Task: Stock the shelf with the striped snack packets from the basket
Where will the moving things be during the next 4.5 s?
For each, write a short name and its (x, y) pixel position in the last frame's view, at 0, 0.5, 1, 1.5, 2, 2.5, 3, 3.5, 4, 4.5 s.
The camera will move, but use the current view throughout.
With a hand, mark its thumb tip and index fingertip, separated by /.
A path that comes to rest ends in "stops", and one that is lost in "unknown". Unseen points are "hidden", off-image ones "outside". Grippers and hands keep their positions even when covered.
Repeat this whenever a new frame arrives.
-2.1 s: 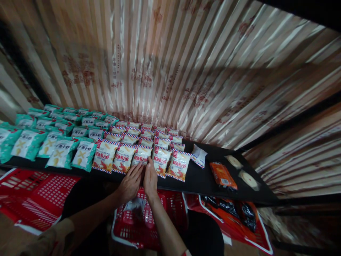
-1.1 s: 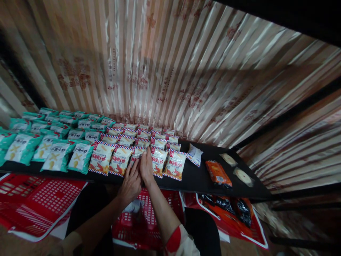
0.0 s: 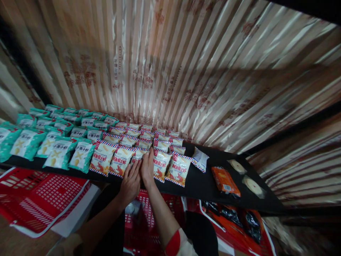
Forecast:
left hand: (140, 178)/(144, 167) (143, 177)/(144, 166) (140, 179)/(144, 169) (139, 179)/(142, 166) (125, 174)/(129, 163) (116, 166)/(113, 155) (117, 166)/(115, 153) (133, 176)/(136, 165) (135, 174)/(141, 164) (136, 174)/(139, 164)
right hand: (148, 153)/(151, 148) (150, 150)/(153, 145) (147, 151)/(152, 145) (141, 165)/(147, 156) (138, 172)/(143, 161) (124, 168)/(127, 155) (127, 169)/(133, 156) (138, 171)/(147, 160) (142, 164)/(150, 155) (144, 153)/(150, 147)

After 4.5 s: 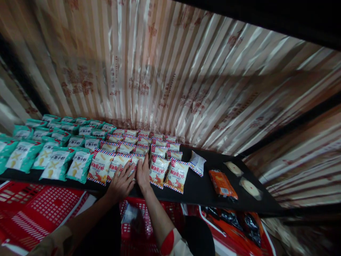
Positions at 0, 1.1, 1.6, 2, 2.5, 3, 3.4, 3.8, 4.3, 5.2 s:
right hand: (141, 160)/(147, 153) (143, 147)/(150, 144) (144, 146)/(149, 141) (141, 147)/(146, 140) (140, 145)/(147, 140) (140, 144)/(148, 138) (140, 143)/(148, 137) (139, 144)/(146, 138) (140, 140)/(143, 135) (141, 134)/(145, 132)

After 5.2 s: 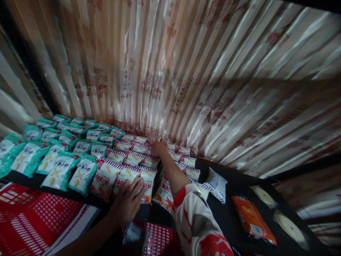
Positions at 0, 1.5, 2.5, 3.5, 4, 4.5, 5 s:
striped snack packet: (165, 194) (170, 192) (166, 187) stops
left hand: (142, 201)/(147, 188) (151, 211)/(161, 199) (151, 208)/(159, 195) (151, 210)/(162, 199) (155, 209)/(164, 198) stops
right hand: (151, 143)/(155, 140) (172, 211)/(176, 196) (168, 202)/(173, 190) (168, 199)/(173, 188) (176, 185)/(181, 176) (178, 180)/(179, 173) (179, 176)/(179, 170)

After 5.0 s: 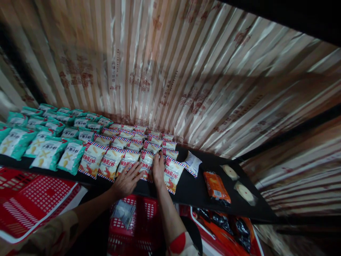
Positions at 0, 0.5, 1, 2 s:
right hand: (158, 154)/(160, 152) (161, 150)/(162, 147) (161, 148)/(162, 144) (160, 143)/(161, 141)

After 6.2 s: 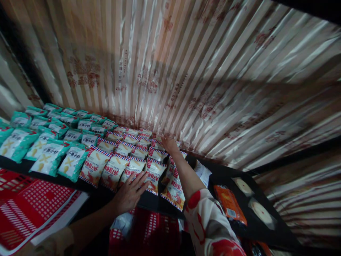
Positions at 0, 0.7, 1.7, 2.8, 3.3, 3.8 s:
striped snack packet: (175, 191) (178, 190) (176, 185) (172, 183) stops
left hand: (141, 194)/(150, 182) (140, 195)/(150, 185) (163, 210)/(172, 201) (166, 203)/(175, 193) (165, 203)/(174, 193) unknown
right hand: (162, 138)/(162, 138) (200, 184)/(199, 175) (182, 196)/(185, 188) (191, 185)/(185, 175) unknown

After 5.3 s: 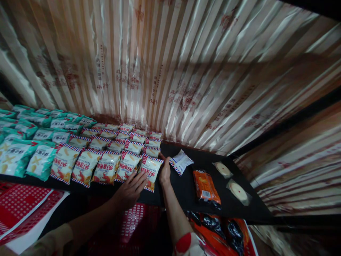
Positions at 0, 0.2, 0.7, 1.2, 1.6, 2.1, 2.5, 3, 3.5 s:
right hand: (169, 157)/(160, 153) (167, 159)/(157, 158) (168, 160)/(159, 157) (170, 154)/(163, 150) (172, 145)/(162, 142) (170, 143)/(160, 142) (169, 143)/(158, 142) stops

